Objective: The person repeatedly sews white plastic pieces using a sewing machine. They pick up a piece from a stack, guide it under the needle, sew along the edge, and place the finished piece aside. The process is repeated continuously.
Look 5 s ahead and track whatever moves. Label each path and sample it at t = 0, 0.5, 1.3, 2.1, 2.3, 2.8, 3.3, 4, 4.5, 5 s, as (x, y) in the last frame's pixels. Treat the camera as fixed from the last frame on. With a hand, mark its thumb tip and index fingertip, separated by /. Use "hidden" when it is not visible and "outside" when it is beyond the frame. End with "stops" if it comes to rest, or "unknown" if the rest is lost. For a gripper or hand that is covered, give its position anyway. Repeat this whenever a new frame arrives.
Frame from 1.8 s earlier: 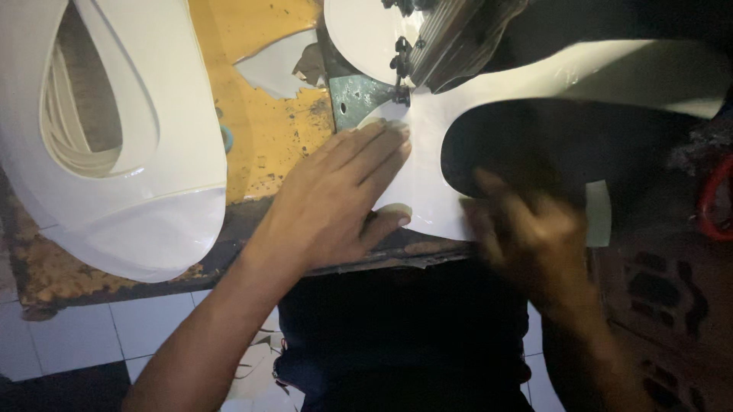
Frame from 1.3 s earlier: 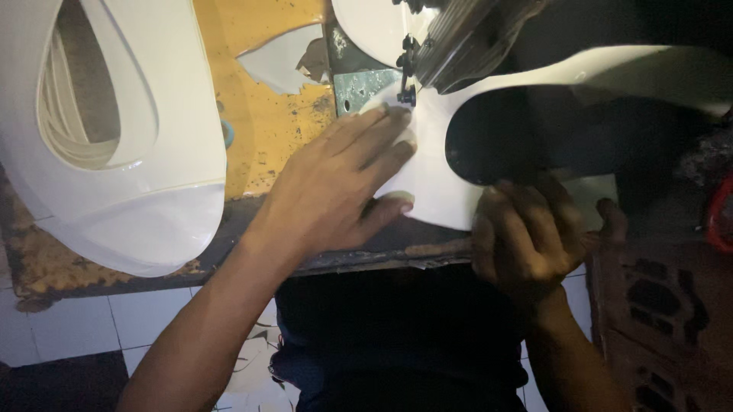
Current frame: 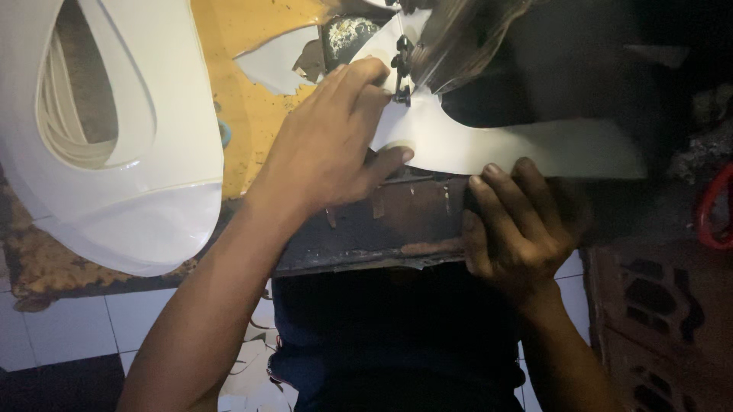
white U-shaped plastic piece: (426, 117) (425, 108) (430, 98) (388, 52) stops
white U-shaped plastic piece: (120, 183) (120, 183) (120, 183) (120, 183) (152, 149) outside (434, 240) (427, 196) (431, 177) (441, 167)
left hand: (408, 151)/(378, 99) (401, 131)/(372, 88) (408, 114)/(380, 46) (366, 184)/(335, 110) (244, 200)/(133, 128) (188, 279)/(100, 236) (393, 300)/(431, 260) (403, 216)/(409, 163) (413, 184)/(417, 137) (426, 180)/(423, 133)
right hand: (472, 210)/(478, 185) (472, 210)/(479, 185) (476, 208)/(481, 184) (478, 202)/(480, 181) (477, 202)/(479, 181) (484, 208)/(485, 187) (648, 244)/(676, 199) (481, 159)/(478, 136) (481, 146)/(482, 114) (462, 263)/(475, 190)

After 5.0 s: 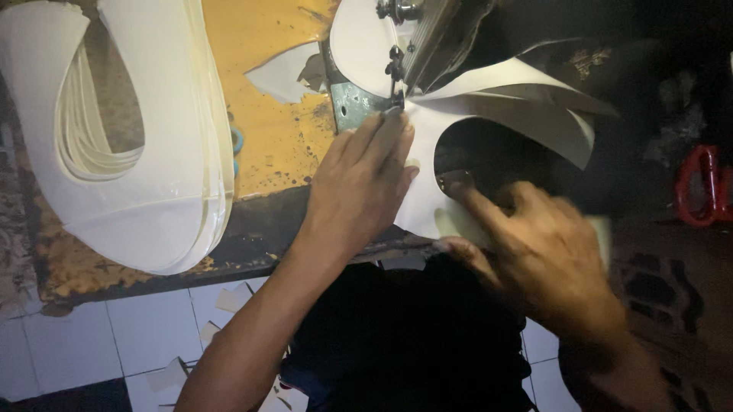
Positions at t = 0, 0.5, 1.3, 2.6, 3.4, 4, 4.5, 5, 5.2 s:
white U-shaped plastic piece: (424, 154) (424, 145) (418, 136) (420, 122) (425, 110) (421, 105) (378, 66) stops
white U-shaped plastic piece: (126, 195) (126, 195) (126, 195) (126, 195) (126, 195) (126, 195) (173, 169) outside (311, 217)
left hand: (414, 172)/(408, 129) (415, 181)/(410, 151) (405, 198)/(402, 158) (404, 154)/(379, 115) (405, 123)/(371, 99) (397, 128)/(374, 74) (220, 189)/(145, 148) (126, 237)/(0, 191) (395, 330)/(379, 282)
right hand: (453, 249)/(460, 181) (451, 207)/(457, 175) (465, 199)/(474, 174) (478, 199)/(487, 178) (478, 198)/(484, 178) (481, 193)/(484, 180) (483, 191)/(484, 177) (493, 186)/(491, 178) (497, 190)/(500, 178)

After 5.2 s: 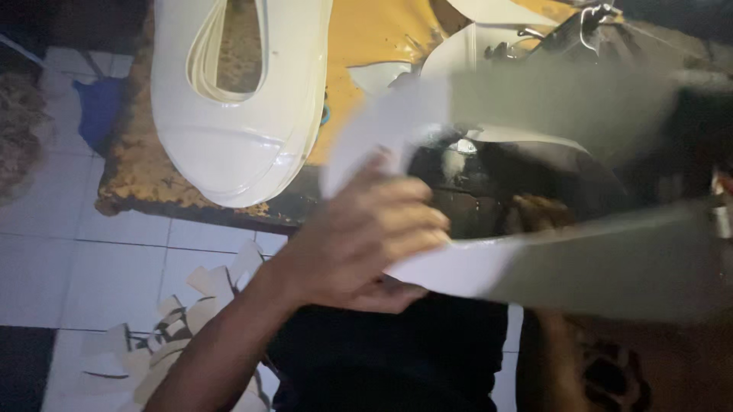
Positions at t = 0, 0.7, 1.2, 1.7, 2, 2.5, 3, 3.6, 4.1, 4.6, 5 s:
white U-shaped plastic piece: (418, 160) (464, 204) (471, 187) (471, 184) (472, 179) (473, 171) (477, 163) (480, 155) (489, 146) (489, 140) (487, 135)
left hand: (427, 291)/(439, 236) (444, 211)/(456, 179) (453, 197)/(461, 162) (456, 186)/(458, 151) (459, 179)/(462, 143) (442, 217)/(449, 182) (448, 207)/(456, 171) (450, 187)/(458, 149) (456, 172)/(448, 137) (461, 154)/(443, 125) (461, 143)/(441, 123)
right hand: (516, 216)/(521, 206) (630, 198)/(668, 180) (486, 255)/(506, 222) (493, 278)/(497, 235) (516, 268)/(496, 236) (504, 253)/(509, 223) (528, 236)/(539, 216) (526, 238)/(539, 218) (527, 244)/(561, 214) stops

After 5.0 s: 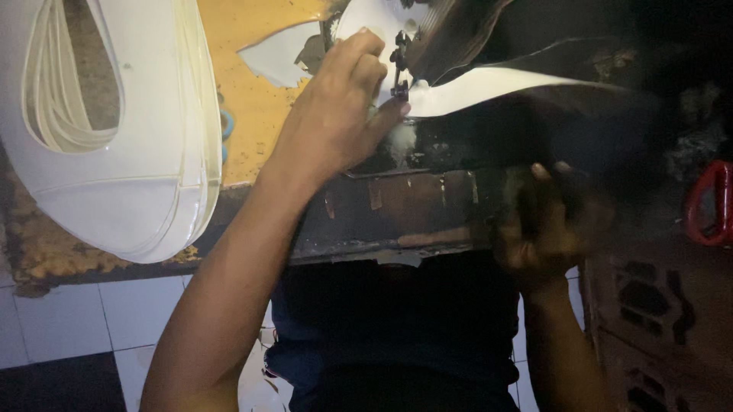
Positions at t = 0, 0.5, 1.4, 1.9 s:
white U-shaped plastic piece: (424, 98) (390, 58) (393, 45) (393, 45)
white U-shaped plastic piece: (105, 166) (105, 166) (132, 137) (96, 124)
left hand: (406, 110)/(376, 91) (393, 115)/(377, 58) (172, 157)/(105, 127) (128, 134)/(55, 108)
right hand: (510, 208)/(539, 169) (512, 213)/(539, 167) (519, 207)/(544, 168) (530, 203)/(542, 174)

